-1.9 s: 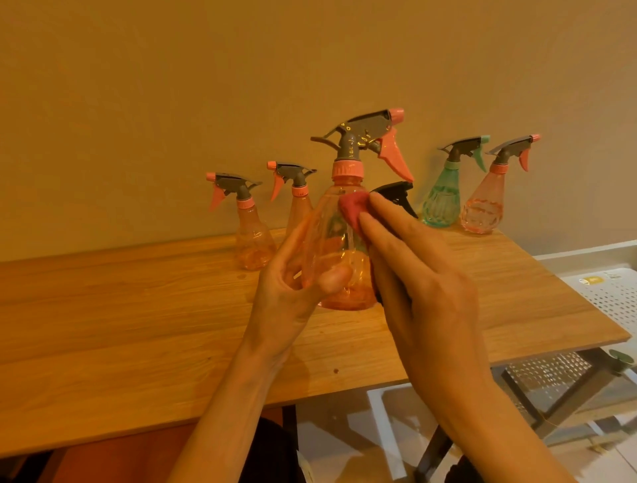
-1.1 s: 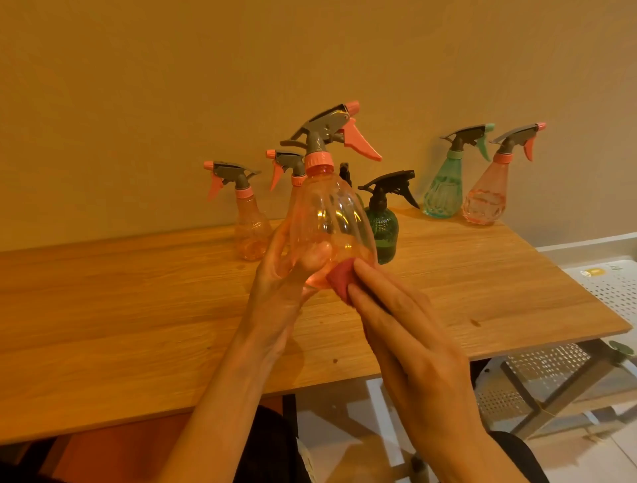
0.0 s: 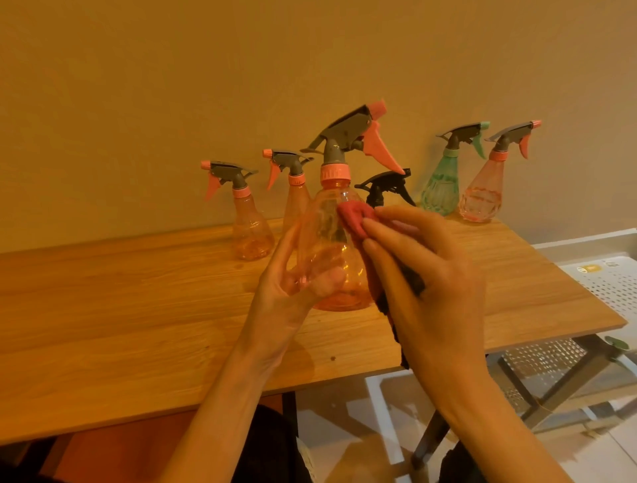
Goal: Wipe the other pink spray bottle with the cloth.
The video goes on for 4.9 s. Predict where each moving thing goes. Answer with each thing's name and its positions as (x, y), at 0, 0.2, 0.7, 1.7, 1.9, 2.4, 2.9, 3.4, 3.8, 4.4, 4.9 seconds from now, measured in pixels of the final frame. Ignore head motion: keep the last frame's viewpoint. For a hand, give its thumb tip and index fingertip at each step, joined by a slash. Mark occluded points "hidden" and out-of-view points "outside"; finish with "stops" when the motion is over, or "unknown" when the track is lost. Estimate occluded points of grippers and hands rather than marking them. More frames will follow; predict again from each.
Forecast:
pink spray bottle: (332, 225) (336, 228) (327, 224) (326, 217) (322, 209) (323, 210) (336, 224) (338, 234) (333, 230) (335, 221) (328, 215)
red cloth with black trim: (357, 221) (347, 201) (339, 199) (345, 239) (345, 272) (341, 288) (367, 276) (354, 198) (357, 220) (365, 247) (357, 295)
left hand: (355, 279)/(312, 208) (354, 282)/(313, 213) (343, 271)/(303, 207) (346, 266)/(304, 207) (339, 256)/(297, 199) (340, 255)/(300, 201) (353, 282)/(318, 210) (362, 289)/(324, 213) (353, 285)/(320, 213) (355, 273)/(320, 208) (346, 260)/(316, 204)
right hand: (370, 244)/(369, 212) (364, 222)/(360, 192) (355, 229)/(348, 190) (361, 276)/(357, 235) (360, 310)/(355, 269) (355, 320)/(351, 280) (381, 308)/(377, 267) (374, 220)/(361, 186) (373, 251)/(362, 211) (381, 283)/(370, 241) (372, 331)/(366, 290)

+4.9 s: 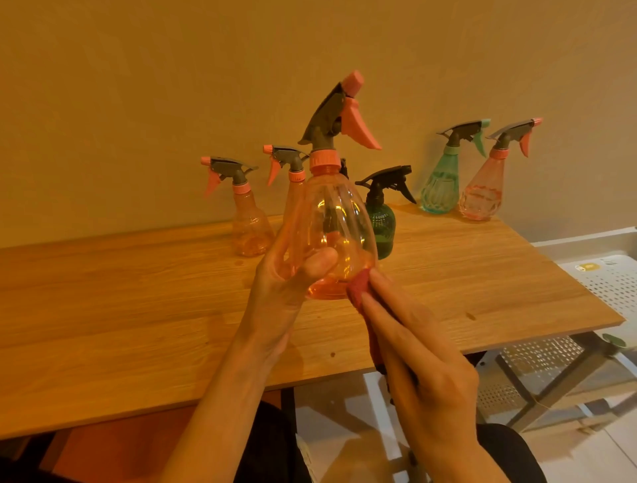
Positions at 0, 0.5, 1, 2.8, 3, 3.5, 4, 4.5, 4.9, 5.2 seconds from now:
pink spray bottle: (329, 211) (338, 216) (345, 219) (353, 250) (348, 250) (358, 248) (352, 262) (356, 256) (350, 256) (353, 263)
red cloth with black trim: (358, 291) (368, 255) (379, 211) hidden (356, 209) (370, 214) (357, 194) (375, 192) (382, 203) (369, 201)
left hand: (347, 256)/(317, 200) (358, 271)/(318, 199) (357, 275)/(331, 210) (354, 300)/(337, 230) (351, 298)/(335, 228) (358, 292)/(338, 237) (361, 312)/(339, 237) (361, 304)/(343, 231) (367, 305)/(337, 228) (368, 313)/(338, 231)
right hand: (373, 326)/(367, 286) (382, 292)/(375, 249) (394, 240)/(388, 199) unknown

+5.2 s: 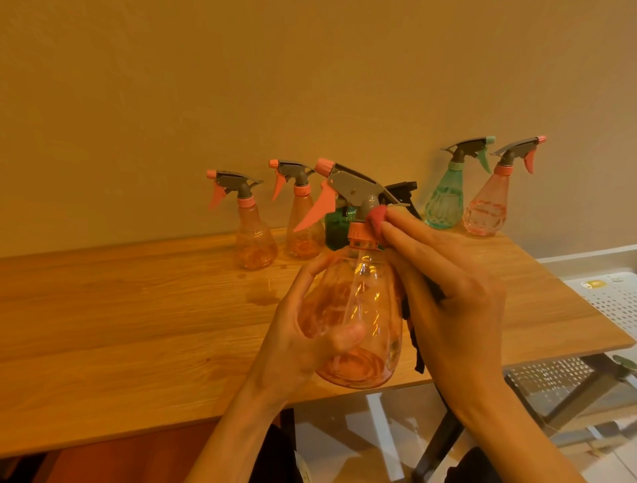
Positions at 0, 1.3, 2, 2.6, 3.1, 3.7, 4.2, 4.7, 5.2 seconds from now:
pink spray bottle: (360, 284) (349, 297) (346, 292) (339, 303) (340, 310) (341, 318) (352, 321) (347, 318) (347, 314)
red cloth with black trim: (377, 221) (338, 217) (337, 206) (343, 213) (331, 226) (317, 241) (328, 237) (310, 227) (315, 240)
left hand: (377, 338)/(345, 249) (387, 340)/(342, 249) (382, 330)/(332, 237) (371, 335)/(325, 255) unknown
right hand: (390, 257)/(390, 216) (371, 249)/(346, 212) (354, 235)/(348, 197) (362, 237)/(354, 209) unknown

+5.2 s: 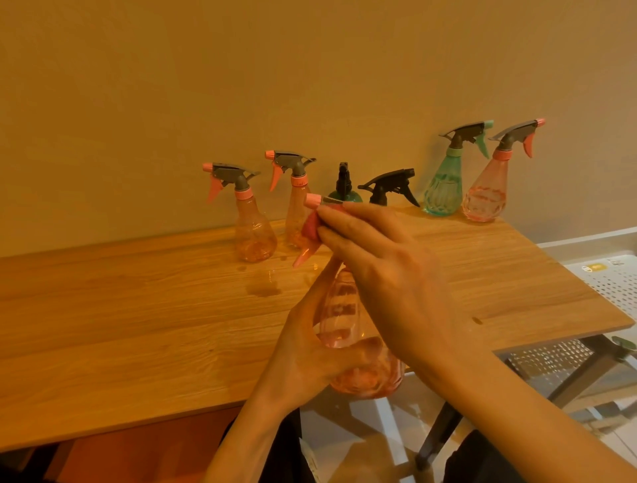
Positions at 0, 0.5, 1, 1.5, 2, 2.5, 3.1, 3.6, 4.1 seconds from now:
pink spray bottle: (346, 301) (338, 320) (348, 310) (351, 306) (342, 304) (345, 302) (347, 298) (348, 301) (353, 304)
red cloth with black trim: (312, 228) (301, 264) (312, 247) (353, 214) (358, 223) (366, 222) (388, 225) (352, 224) (352, 231)
left hand: (388, 343)/(346, 254) (373, 346)/(348, 285) (392, 352)/(353, 260) (377, 352)/(335, 257) (370, 351)/(335, 253) (360, 355)/(334, 255) (376, 340)/(341, 246) (374, 333)/(337, 253) (375, 338)/(341, 258)
right hand: (343, 252)/(322, 217) (331, 281)/(309, 256) (344, 267)/(322, 240) (359, 217)/(354, 184) (363, 213)/(341, 191) (374, 223)/(364, 190) (392, 230)/(388, 195) (372, 254)/(364, 219) (378, 251)/(370, 221)

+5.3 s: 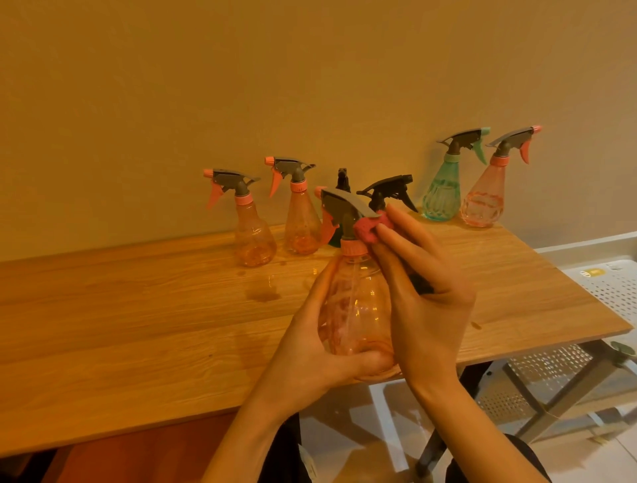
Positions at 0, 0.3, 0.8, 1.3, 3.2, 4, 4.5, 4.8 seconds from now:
pink spray bottle: (356, 290) (355, 292) (354, 298) (349, 304) (351, 294) (332, 289) (335, 291) (330, 294)
red cloth with black trim: (370, 229) (365, 232) (358, 237) (348, 214) (353, 212) (325, 203) (333, 205) (340, 200)
left hand: (388, 359)/(351, 257) (381, 355)/(347, 257) (385, 353)/(347, 254) (367, 363)/(342, 260) (366, 334)/(351, 251) (354, 316)/(329, 242) (353, 315)/(333, 248) (351, 318)/(329, 248)
right hand: (375, 254)/(386, 223) (371, 258)/(383, 223) (368, 256)/(377, 226) (375, 230)/(362, 200) (366, 234)/(360, 207) (338, 225)/(331, 195) (345, 218)/(335, 198) (349, 209)/(346, 190)

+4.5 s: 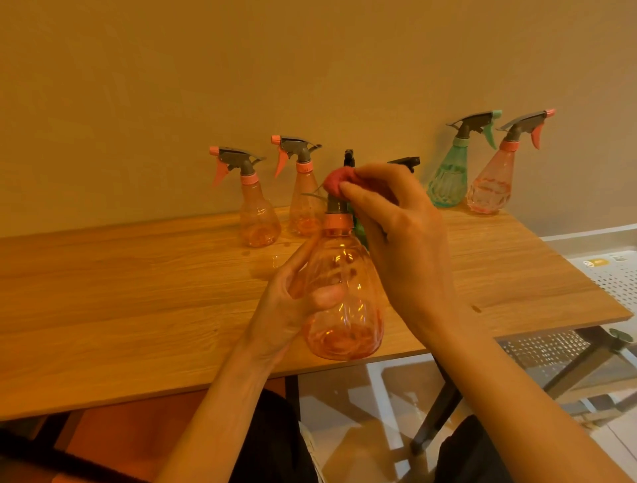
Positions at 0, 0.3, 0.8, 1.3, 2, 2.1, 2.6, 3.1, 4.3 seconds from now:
pink spray bottle: (339, 267) (335, 269) (331, 259) (337, 268) (340, 270) (336, 266) (333, 259) (328, 233) (320, 216)
red cloth with black trim: (340, 181) (347, 177) (341, 180) (370, 167) (356, 174) (350, 184) (354, 188) (385, 230) (365, 265)
left hand: (357, 289)/(338, 226) (355, 292)/(335, 226) (353, 284)/(333, 215) (360, 296)/(341, 224) (361, 297)/(344, 226) (359, 290)/(340, 222) (355, 283)/(329, 215) (343, 253)/(318, 198) (352, 246)/(317, 203)
right hand: (352, 195)/(342, 175) (356, 186)/(353, 167) (353, 203)/(347, 175) (377, 193)/(375, 162) (370, 193)/(364, 166) (367, 205)/(359, 178) (369, 208)/(360, 185) (394, 239)/(389, 210) (373, 288)/(370, 256)

